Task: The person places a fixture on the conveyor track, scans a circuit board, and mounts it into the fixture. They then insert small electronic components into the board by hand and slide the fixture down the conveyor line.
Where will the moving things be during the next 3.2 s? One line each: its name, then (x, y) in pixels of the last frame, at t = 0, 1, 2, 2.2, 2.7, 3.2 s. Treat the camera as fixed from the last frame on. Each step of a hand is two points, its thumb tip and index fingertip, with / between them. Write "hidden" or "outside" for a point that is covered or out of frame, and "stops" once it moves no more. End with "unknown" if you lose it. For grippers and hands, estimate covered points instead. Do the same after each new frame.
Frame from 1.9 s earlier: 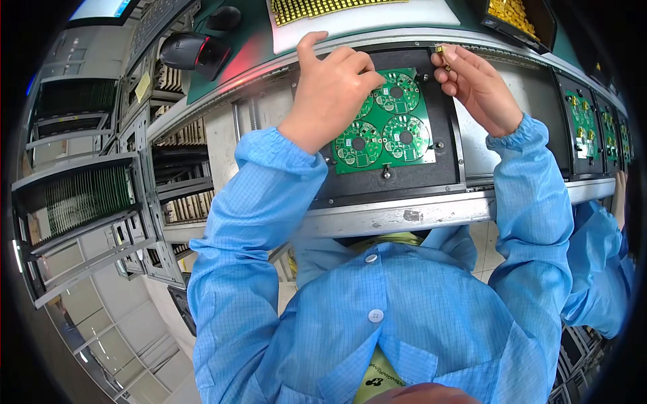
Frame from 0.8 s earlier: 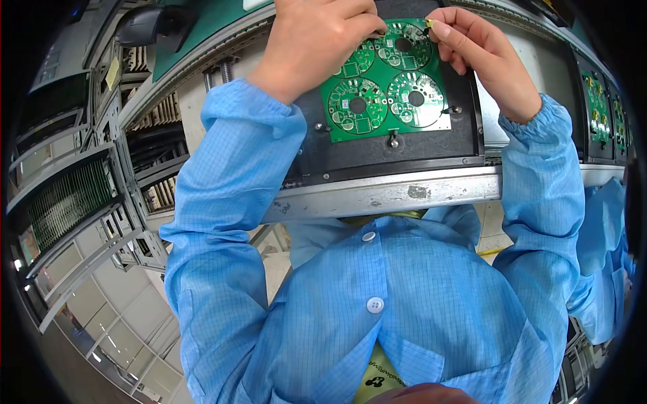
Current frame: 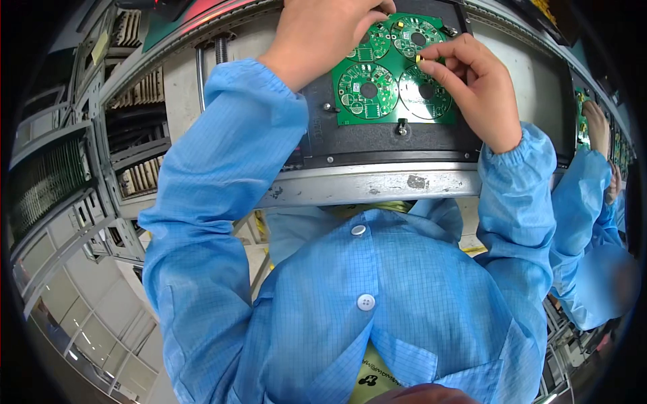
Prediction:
small yellow-black transformer: (419, 60) (429, 75) stops
small yellow-black transformer: hidden (376, 18) (359, 24) (358, 24) (360, 21) hidden
left hand: (380, 15)/(385, 11) (340, 29)/(345, 23) (359, 26)/(359, 23) (361, 24)/(359, 22) (364, 24)/(362, 20) (368, 27)/(368, 21)
right hand: (427, 69)/(426, 56) (428, 80)/(427, 75) (482, 33)/(461, 23) (474, 33)/(459, 35) (466, 39)/(452, 37) (460, 47)/(450, 46)

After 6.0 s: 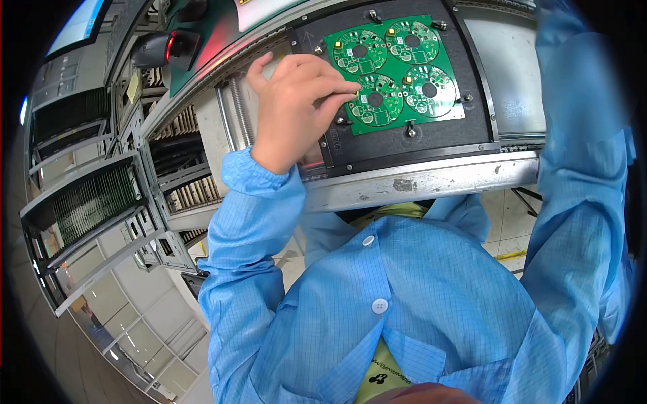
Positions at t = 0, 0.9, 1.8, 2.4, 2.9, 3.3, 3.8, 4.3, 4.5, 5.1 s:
yellow box capacitor: hidden hidden (400, 67) (424, 81) (421, 80) (418, 79) (439, 111) (357, 31) (357, 42) (363, 41)

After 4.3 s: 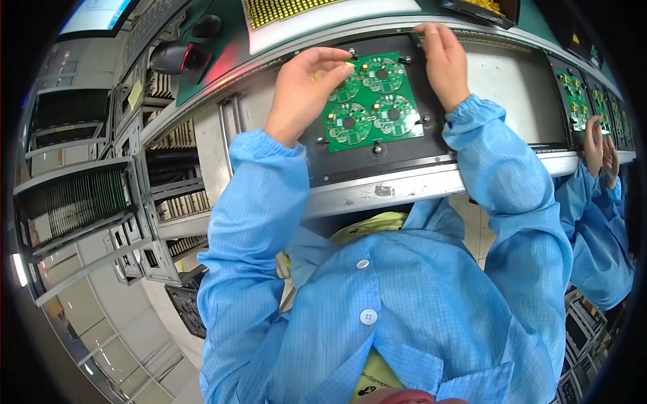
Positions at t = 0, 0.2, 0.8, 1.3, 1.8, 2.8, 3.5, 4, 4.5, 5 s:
yellow box capacitor: (349, 64) (347, 73) (351, 71) (355, 73) (369, 67) stops
yellow box capacitor: hidden hidden hidden (386, 23) (376, 32) (357, 51) (350, 58) (374, 58) stops
yellow box capacitor: hidden hidden hidden hidden hidden (302, 60) (322, 62) (371, 105) (381, 105) (381, 105)
yellow box capacitor: hidden hidden hidden hidden hidden hidden hidden hidden (430, 36) (396, 62)
left hand: (351, 69)/(347, 59) (342, 75)/(340, 66) (344, 75)/(346, 68) (344, 77)/(349, 71) (345, 78)/(350, 62) (302, 62)/(318, 56) (326, 70)/(336, 60) (364, 113)/(366, 103) (369, 111)/(373, 106) (367, 113)/(377, 102)
right hand: (430, 29)/(416, 29) (408, 21)/(392, 22) (405, 21)/(390, 22) (401, 21)/(382, 23) (385, 35)/(377, 30) (376, 57)/(371, 47) (373, 64)/(362, 55) (433, 34)/(418, 26) (434, 34)/(423, 31) (397, 68)/(390, 60)

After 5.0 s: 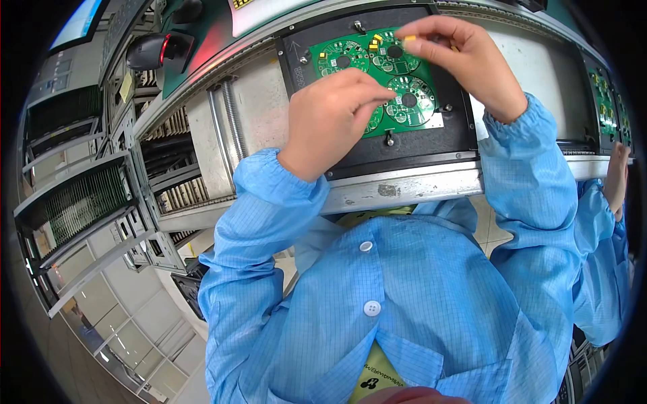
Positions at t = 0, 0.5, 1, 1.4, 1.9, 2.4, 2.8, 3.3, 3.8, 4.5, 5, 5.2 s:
yellow box capacitor: (409, 39) (395, 83) (395, 82) (404, 80) stops
yellow box capacitor: hidden hidden hidden (307, 51) (329, 55) (336, 52) (338, 52) (339, 52) (348, 47) stops
yellow box capacitor: hidden hidden hidden hidden hidden hidden hidden (377, 30) (333, 39) (344, 43) stops
yellow box capacitor: hidden hidden hidden (275, 69) hidden hidden hidden hidden (316, 80) (324, 93) (329, 102) (332, 106)
left hand: (372, 100)/(385, 87) (303, 47)/(317, 38) (292, 40)/(321, 39) (312, 55)/(314, 45) (319, 61)/(321, 55) (326, 59)/(332, 54) (326, 60)/(332, 54) (334, 65)/(338, 50) (300, 59)/(302, 34) (327, 111)/(321, 96) (328, 107)/(326, 95) (327, 109)/(329, 97)
right hand: (410, 45)/(401, 36) (407, 84)/(400, 76) (410, 84)/(403, 77) (422, 44)/(405, 31) (464, 12)/(437, 4) (463, 7)/outside (437, 13)/(414, 10) (388, 38)/(377, 25) (353, 39)/(344, 31) (366, 30)/(353, 14) (407, 31)/(404, 23) (409, 31)/(404, 23)

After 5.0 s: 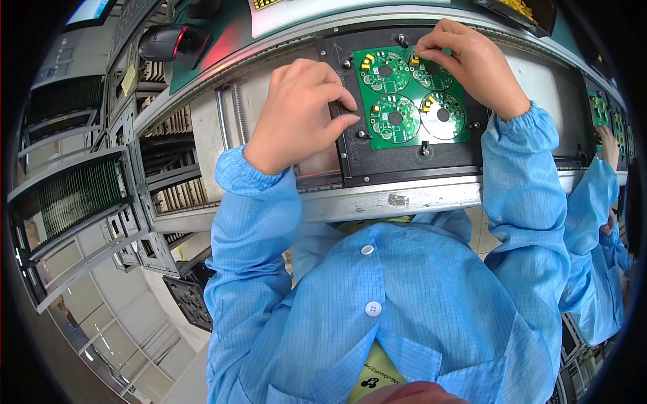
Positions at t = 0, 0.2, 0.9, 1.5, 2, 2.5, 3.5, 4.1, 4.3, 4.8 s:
black fixture tray: (414, 99) (414, 99) (414, 99) (414, 99) (414, 99) (414, 99) (414, 99) (414, 99) (448, 100) (571, 110)
green circuit board panel: (414, 94) (414, 94) (414, 94) (414, 94) (414, 94) (414, 94) (414, 94) (414, 94) (447, 96) (571, 109)
yellow box capacitor: (348, 113) (350, 117) (369, 97) (383, 114) (389, 114) (392, 108) (399, 110) (411, 107) (411, 107) hidden
yellow box capacitor: hidden hidden hidden hidden hidden (402, 85) (403, 102) (415, 102) (415, 102) hidden
left hand: (346, 117)/(346, 105) (345, 119)/(348, 107) (368, 103)/(373, 95) (376, 114)/(378, 112) (379, 117)/(386, 114) (379, 122)/(387, 110) (384, 118)/(394, 109) (369, 91)/(350, 51) (411, 113)/(394, 50) (383, 105)/(371, 72)
right hand: (426, 52)/(423, 43) (427, 52)/(424, 44) (436, 100)/(438, 92) (497, 19)/(490, 6) (477, 12)/(458, 4) (409, 89)/(401, 73) (415, 104)/(402, 90) (344, 218)/(341, 186) (343, 211)/(350, 187) (463, 152)/(469, 152)

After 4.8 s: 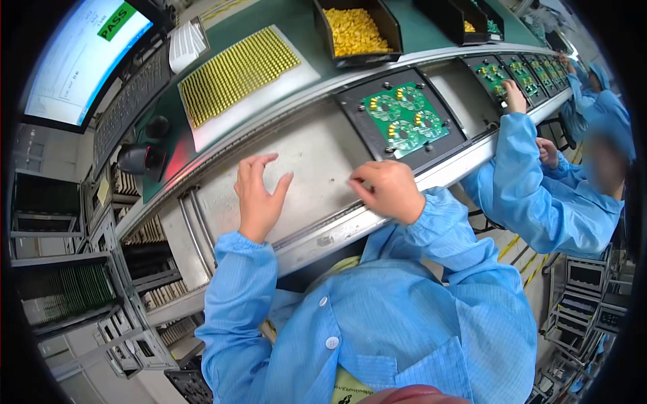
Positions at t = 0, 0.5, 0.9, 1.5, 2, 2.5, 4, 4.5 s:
left hand: (289, 177)/(274, 158) (261, 223)/(243, 206) (261, 284)/(235, 276) (264, 282)/(235, 278) (267, 281)/(235, 277) (266, 281)/(235, 277) (265, 280)/(240, 278) (250, 322)/(238, 316)
right hand: (353, 184)/(359, 182) (419, 131)/(423, 132) (354, 162)/(358, 152) (322, 161)/(323, 152) (333, 168)/(331, 154) (332, 165)/(332, 151) (325, 163)/(326, 154) (320, 167)/(316, 163)

